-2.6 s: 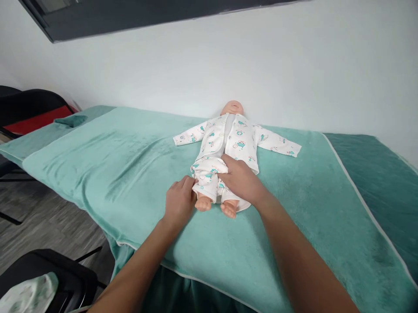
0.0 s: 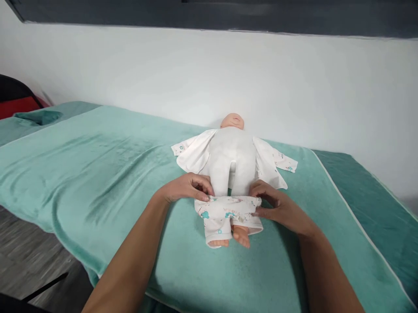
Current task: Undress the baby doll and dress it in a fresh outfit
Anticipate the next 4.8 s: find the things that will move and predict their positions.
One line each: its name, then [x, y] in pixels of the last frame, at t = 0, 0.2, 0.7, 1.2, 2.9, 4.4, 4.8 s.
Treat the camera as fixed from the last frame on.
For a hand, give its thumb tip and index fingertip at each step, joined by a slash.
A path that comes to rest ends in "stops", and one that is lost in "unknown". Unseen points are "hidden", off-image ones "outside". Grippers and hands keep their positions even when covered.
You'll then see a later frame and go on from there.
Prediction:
white printed baby pants: [228, 214] [227, 213] [229, 198] [229, 190] [231, 189] [227, 188] [225, 190]
left hand: [210, 199]/[212, 196] [208, 201]/[205, 198] [205, 163]/[200, 167] [211, 153]/[208, 157] [217, 160]/[213, 159] [212, 149]/[212, 144] [221, 156]/[214, 154]
right hand: [252, 209]/[252, 199] [252, 204]/[256, 199] [256, 176]/[263, 178] [252, 157]/[255, 158] [245, 168]/[244, 159] [253, 163]/[255, 155] [245, 160]/[247, 156]

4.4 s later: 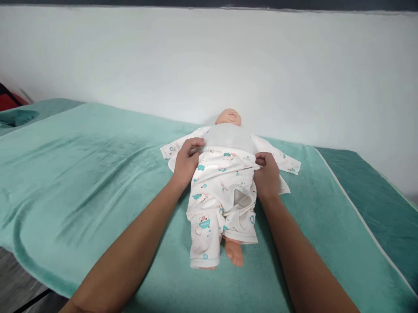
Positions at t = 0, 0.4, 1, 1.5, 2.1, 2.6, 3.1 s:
left hand: [205, 152]/[204, 146] [215, 159]/[208, 157] unknown
right hand: [252, 166]/[255, 157] [242, 165]/[245, 159] [240, 146]/[245, 151] [238, 138]/[241, 145] [236, 140]/[239, 142] [241, 135]/[244, 136] [236, 132]/[241, 136]

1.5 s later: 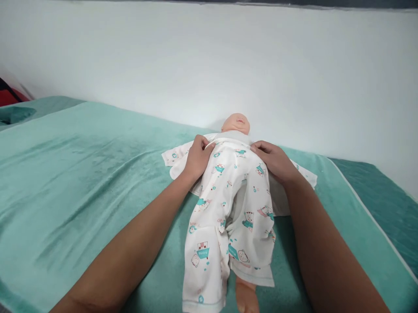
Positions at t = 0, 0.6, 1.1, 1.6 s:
white printed baby pants: [230, 213] [230, 216] [231, 207] [233, 205]
left hand: [212, 142]/[208, 145] [221, 148]/[222, 150] [225, 139]/[218, 141] [222, 134]/[216, 137]
right hand: [251, 146]/[252, 154] [248, 149]/[251, 151] [252, 142]/[255, 144] [246, 139]/[251, 143]

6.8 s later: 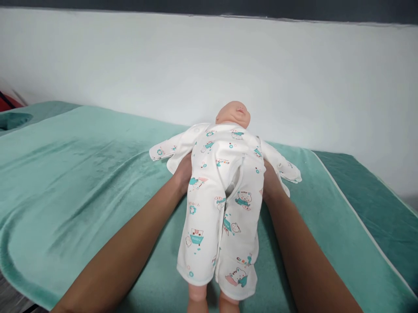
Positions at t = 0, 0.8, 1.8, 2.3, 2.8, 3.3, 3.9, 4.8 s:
baby doll: [231, 123] [226, 132] stops
right hand: [244, 160]/[243, 156] [251, 156]/[250, 154] [240, 146]/[241, 147] [240, 139]/[241, 143] [241, 143]/[233, 139] [240, 201]/[233, 187] [207, 270]/[202, 280] [257, 291]/[252, 295]

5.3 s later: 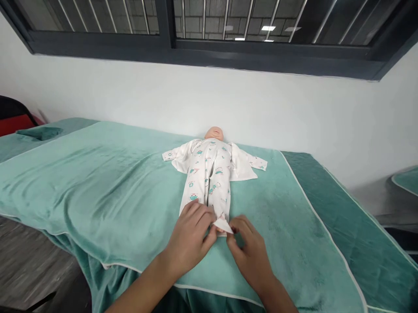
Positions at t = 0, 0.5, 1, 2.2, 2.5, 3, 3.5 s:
white printed baby pants: [209, 181] [209, 186] [210, 184] [209, 188] [209, 192] stops
left hand: [214, 223]/[217, 225] [193, 167]/[197, 166] [203, 139]/[201, 145] [198, 142]/[200, 139] [198, 143]/[201, 141] [196, 154]/[198, 144] [193, 153]/[197, 149]
right hand: [230, 228]/[227, 233] [231, 177]/[230, 181] [221, 143]/[224, 146] [219, 140]/[218, 142] [220, 142]/[215, 140] [226, 153]/[224, 149] [229, 157]/[227, 155]

